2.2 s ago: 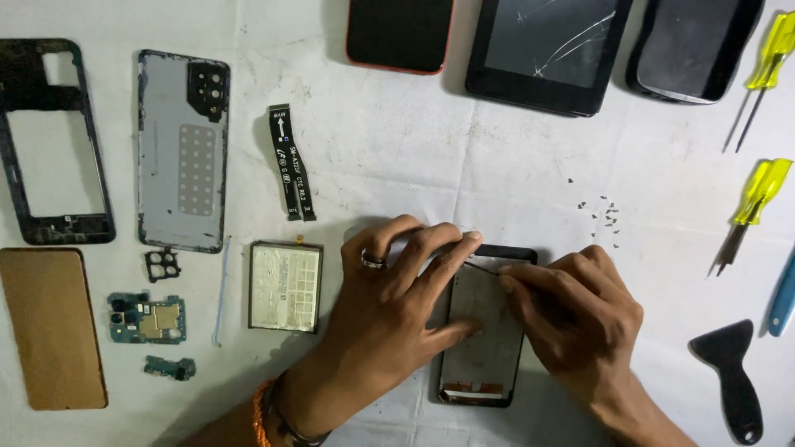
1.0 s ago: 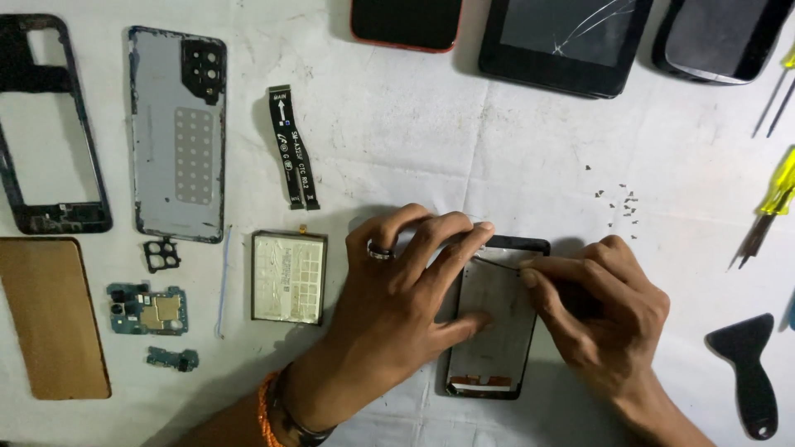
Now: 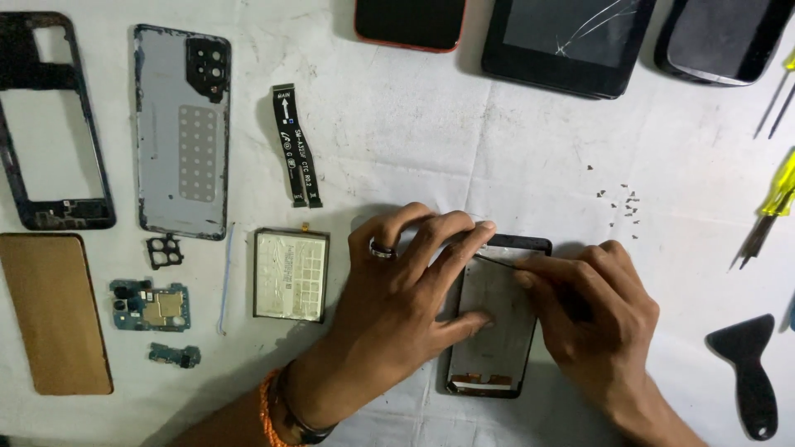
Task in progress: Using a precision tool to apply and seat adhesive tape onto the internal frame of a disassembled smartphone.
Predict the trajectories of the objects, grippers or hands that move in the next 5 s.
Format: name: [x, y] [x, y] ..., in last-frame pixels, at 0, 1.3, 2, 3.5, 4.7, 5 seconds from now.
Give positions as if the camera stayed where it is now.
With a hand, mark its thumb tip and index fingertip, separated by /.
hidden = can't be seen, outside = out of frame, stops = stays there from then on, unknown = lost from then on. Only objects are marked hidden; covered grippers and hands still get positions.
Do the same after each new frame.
red-handled precision screwdriver: [517, 268] [535, 273] [536, 273] [536, 279] stops
left hand: [486, 315]/[488, 229] [486, 323]/[487, 230] [484, 320]/[485, 229] [486, 323]/[485, 231] [488, 333]/[484, 231] [488, 331]/[485, 231]
right hand: [523, 268]/[526, 264] [533, 276]/[548, 258] [553, 277]/[567, 276] [550, 289]/[562, 286] [567, 297]/[561, 275] [552, 301]/[569, 282]

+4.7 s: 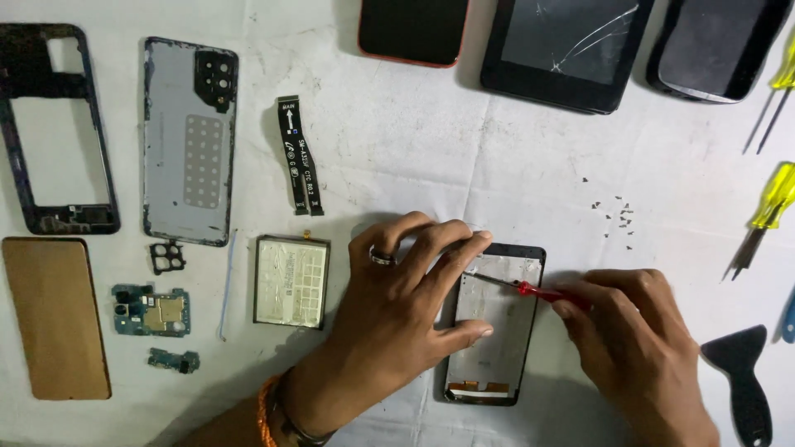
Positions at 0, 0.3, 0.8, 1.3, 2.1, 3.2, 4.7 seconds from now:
red-handled precision screwdriver: [527, 289] [529, 288] [531, 290] [530, 292] [528, 297] [525, 308] [523, 317]
left hand: [487, 340]/[484, 239] [487, 337]/[485, 239] [486, 338]/[484, 239] [488, 338]/[486, 240] [487, 338]/[485, 240] [480, 323]/[491, 265] [455, 407]/[491, 261]
right hand: [564, 304]/[559, 283] [550, 308]/[566, 290] [558, 308]/[561, 285] [555, 304]/[558, 299] [554, 311]/[554, 299] [544, 324]/[543, 302] [549, 339]/[557, 312]

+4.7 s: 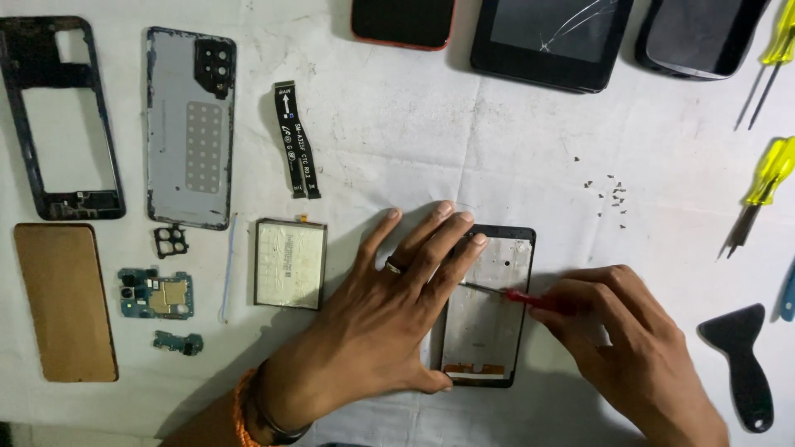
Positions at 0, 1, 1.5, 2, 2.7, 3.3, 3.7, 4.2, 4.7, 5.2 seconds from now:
red-handled precision screwdriver: [514, 296] [520, 290] [521, 303] [512, 312] [517, 305] [519, 311] [518, 306] [515, 315] [514, 318] [514, 330]
right hand: [540, 316]/[547, 289] [532, 294]/[542, 275] [539, 309]/[537, 304] [531, 344]/[530, 309] [542, 325]/[540, 285] [537, 329]/[543, 320] [550, 321]/[533, 300] [538, 338]/[533, 298] [533, 344]/[534, 317] [544, 349]/[531, 349]

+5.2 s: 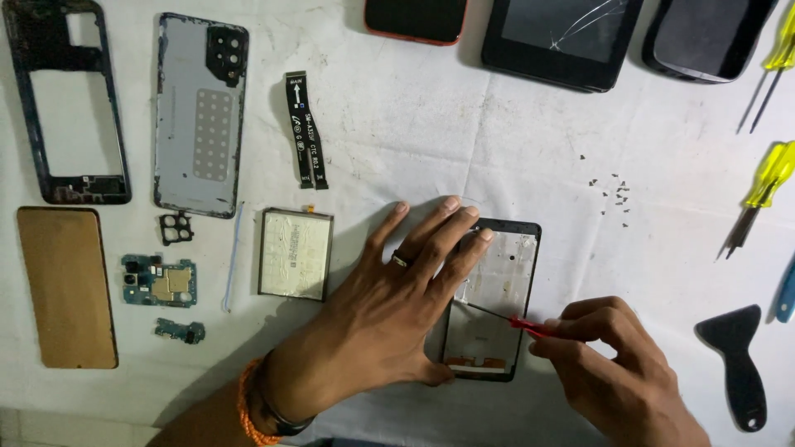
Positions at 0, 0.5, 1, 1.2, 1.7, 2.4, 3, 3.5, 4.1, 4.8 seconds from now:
red-handled precision screwdriver: [519, 324] [519, 313] [515, 322] [513, 328] [514, 324] [514, 330] [515, 327] [515, 338] [514, 343] [512, 346]
right hand: [548, 344]/[536, 343] [547, 332]/[548, 318] [540, 347]/[544, 314] [540, 350]/[528, 326] [542, 341]/[540, 329] [541, 344]/[540, 333] [540, 340]/[538, 327] [534, 357]/[522, 333] [531, 363]/[534, 336] [538, 372]/[534, 353]

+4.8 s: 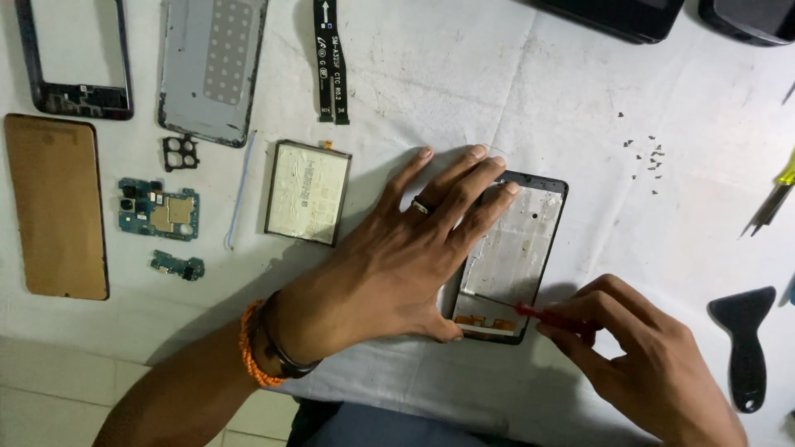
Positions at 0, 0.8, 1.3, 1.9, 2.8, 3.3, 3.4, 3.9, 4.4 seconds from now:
red-handled precision screwdriver: [524, 309] [525, 309] [524, 316] [522, 318] [524, 328] [576, 268] [567, 261] [557, 251] [548, 252]
right hand: [549, 335]/[547, 316] [553, 323]/[546, 310] [547, 336]/[543, 318] [545, 342]/[528, 310] [544, 353]/[548, 332] [582, 275]/[583, 267] [578, 272]/[573, 257] [580, 254]/[561, 244] [567, 260]/[553, 245]

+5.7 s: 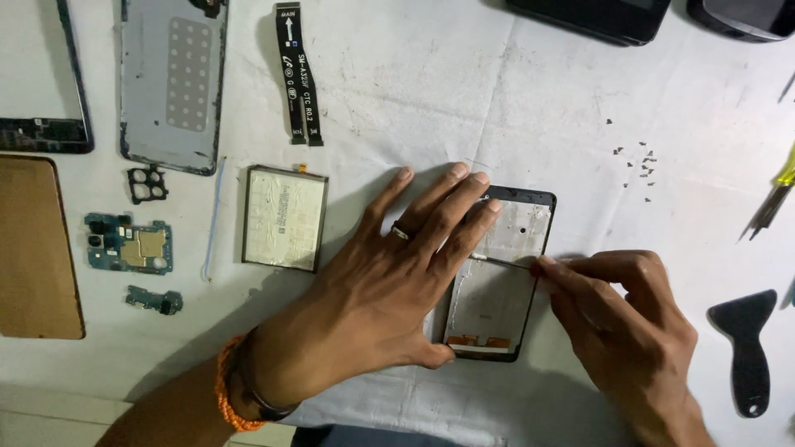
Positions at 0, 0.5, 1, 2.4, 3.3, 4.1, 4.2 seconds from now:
red-handled precision screwdriver: [537, 269] [538, 269] [538, 269] [533, 281] [525, 296] stops
right hand: [548, 275]/[545, 261] [545, 276]/[555, 265] [554, 277]/[558, 269] [547, 302]/[549, 269] [541, 319]/[543, 298] [541, 332]/[544, 283] [552, 326]/[538, 281]

